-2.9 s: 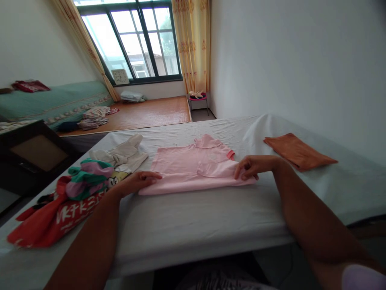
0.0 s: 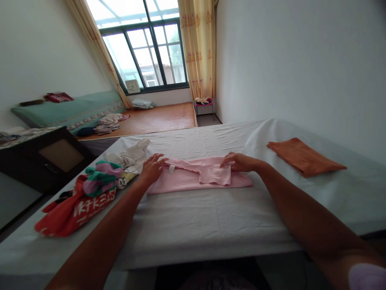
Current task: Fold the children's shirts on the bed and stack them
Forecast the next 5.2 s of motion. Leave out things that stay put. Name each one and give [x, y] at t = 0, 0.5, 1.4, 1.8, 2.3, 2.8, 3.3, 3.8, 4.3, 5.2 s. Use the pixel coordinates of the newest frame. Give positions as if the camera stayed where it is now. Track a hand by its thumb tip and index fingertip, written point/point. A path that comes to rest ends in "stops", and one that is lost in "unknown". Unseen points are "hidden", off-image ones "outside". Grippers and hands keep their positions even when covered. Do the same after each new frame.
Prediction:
left hand: [161, 166]/[168, 159] [158, 163]/[161, 161] [163, 178]/[162, 181] [202, 185]/[207, 182] [199, 175]/[199, 176] [198, 169]/[202, 167] [195, 168]/[198, 157] [202, 174]/[209, 167] [207, 180]/[211, 171] [177, 167]/[178, 162]
right hand: [230, 169]/[222, 169] [228, 161]/[224, 162] [230, 169]/[231, 171] [235, 176]/[233, 176] [234, 175]/[236, 175] [227, 167]/[232, 168] [235, 171]/[227, 160] [226, 165]/[225, 165] [217, 169]/[213, 168] [216, 172]/[209, 169]

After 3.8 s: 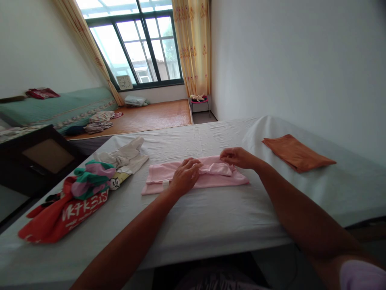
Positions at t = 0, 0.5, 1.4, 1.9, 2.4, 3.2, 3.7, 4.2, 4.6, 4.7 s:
light pink shirt: [198, 173] [198, 173] [195, 175] [194, 176] [205, 174] [235, 170] [219, 173] [214, 175] stops
left hand: [198, 173]/[204, 165] [203, 178]/[207, 169] [172, 166]/[173, 161] [154, 176]/[148, 173] unknown
right hand: [222, 162]/[221, 163] [213, 167]/[209, 166] [212, 170]/[205, 167] [221, 153]/[216, 155] [232, 142]/[228, 144] [224, 150]/[216, 149] [222, 159]/[222, 155] [225, 165]/[224, 162] [223, 161]/[220, 159] [223, 164]/[220, 161]

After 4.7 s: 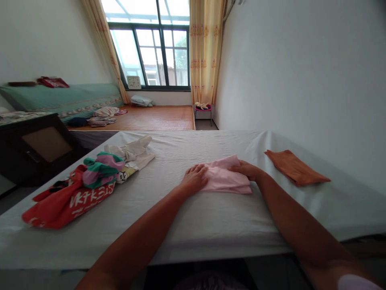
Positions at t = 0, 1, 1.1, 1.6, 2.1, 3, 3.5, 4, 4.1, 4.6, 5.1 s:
light pink shirt: [224, 176] [290, 167] stops
green and pink striped shirt: [101, 169] [101, 169] [101, 169] [101, 169] [99, 151] [191, 170] [196, 162] [197, 145] [194, 162] [187, 168] [184, 165]
left hand: [208, 178]/[208, 168] [203, 175]/[203, 169] [203, 177]/[203, 170] [165, 171]/[169, 168] [90, 131]/[94, 134] [176, 168]/[178, 164] [169, 158]/[173, 155] [152, 124]/[154, 128] [144, 136]/[146, 138] [157, 171]/[156, 163] [152, 166]/[152, 164]
right hand: [228, 169]/[224, 167] [312, 161]/[322, 151] [294, 156]/[305, 141] [202, 181]/[195, 179] [204, 183]/[197, 181] [214, 167]/[212, 159] [232, 147]/[233, 151] [204, 106]/[207, 90] [202, 123]/[201, 112] [209, 193]/[201, 190] [213, 173]/[208, 173]

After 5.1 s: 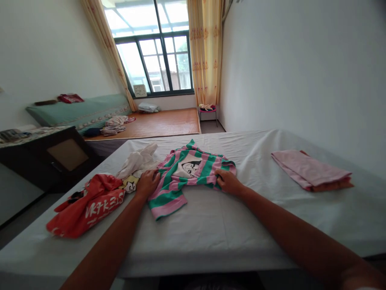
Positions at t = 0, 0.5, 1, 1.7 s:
right hand: [219, 180]/[214, 180] [219, 190]/[210, 178] [219, 174]/[217, 175] [214, 173]/[215, 173]

